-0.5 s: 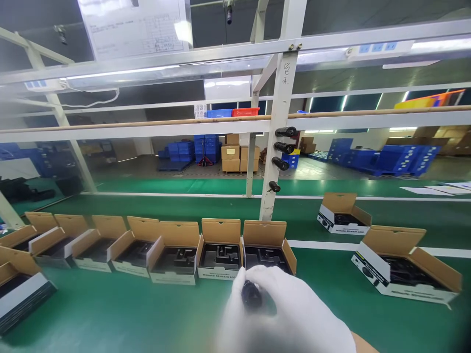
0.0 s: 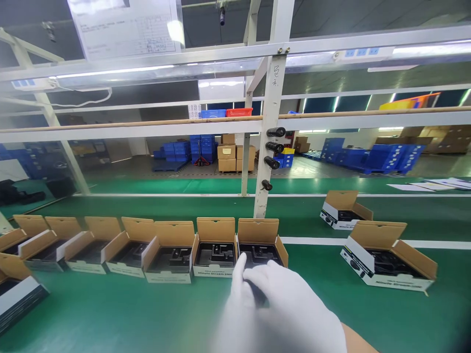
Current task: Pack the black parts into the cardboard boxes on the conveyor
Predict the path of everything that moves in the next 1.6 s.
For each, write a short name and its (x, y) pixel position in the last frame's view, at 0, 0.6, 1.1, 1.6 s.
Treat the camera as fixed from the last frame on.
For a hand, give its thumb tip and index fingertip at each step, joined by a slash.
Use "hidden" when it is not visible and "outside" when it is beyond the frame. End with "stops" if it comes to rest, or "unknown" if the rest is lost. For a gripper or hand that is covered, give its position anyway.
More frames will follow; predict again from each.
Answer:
black webcam with cable: (256, 292) (276, 266) (265, 249) (261, 250)
right hand: (253, 301)/(244, 285) (285, 278)/(274, 252) (276, 247)/(273, 244) (265, 257)/(259, 241)

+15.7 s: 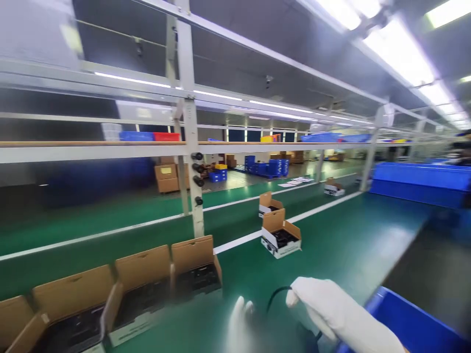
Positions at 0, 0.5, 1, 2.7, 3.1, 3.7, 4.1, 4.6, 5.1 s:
black webcam with cable: (298, 319) (227, 313) (160, 308) (203, 275) (204, 261) (198, 269) (188, 263) (201, 268) (198, 276)
right hand: (295, 286)/(293, 307) (208, 217)/(211, 212) (199, 209)/(201, 205) (211, 283)/(203, 263) (213, 257)/(207, 258) (198, 267)/(198, 264) (186, 263)/(186, 261) (208, 268)/(206, 266) (207, 288)/(210, 285)

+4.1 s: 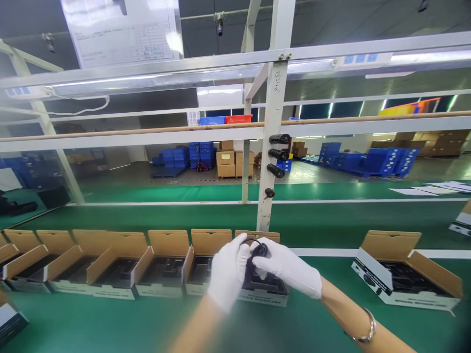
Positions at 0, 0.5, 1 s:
black webcam with cable: (258, 263) (264, 268) (259, 274)
left hand: (247, 249)/(248, 236) (264, 275)/(266, 267) (251, 292)/(250, 289)
right hand: (255, 261)/(253, 258) (272, 271)/(270, 268) (271, 294)/(274, 291)

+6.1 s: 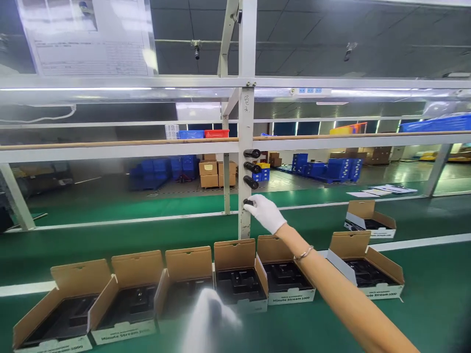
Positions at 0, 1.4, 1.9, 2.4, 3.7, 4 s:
black webcam with cable: (214, 312) (271, 321) (298, 253) (300, 269) (301, 280) (300, 278)
left hand: (205, 290)/(219, 310) (238, 315)/(265, 347) unknown
right hand: (247, 206)/(249, 201) (275, 336)/(266, 318) (303, 261)/(299, 251) (309, 268)/(299, 266) (319, 290)/(314, 284) (312, 293)/(313, 294)

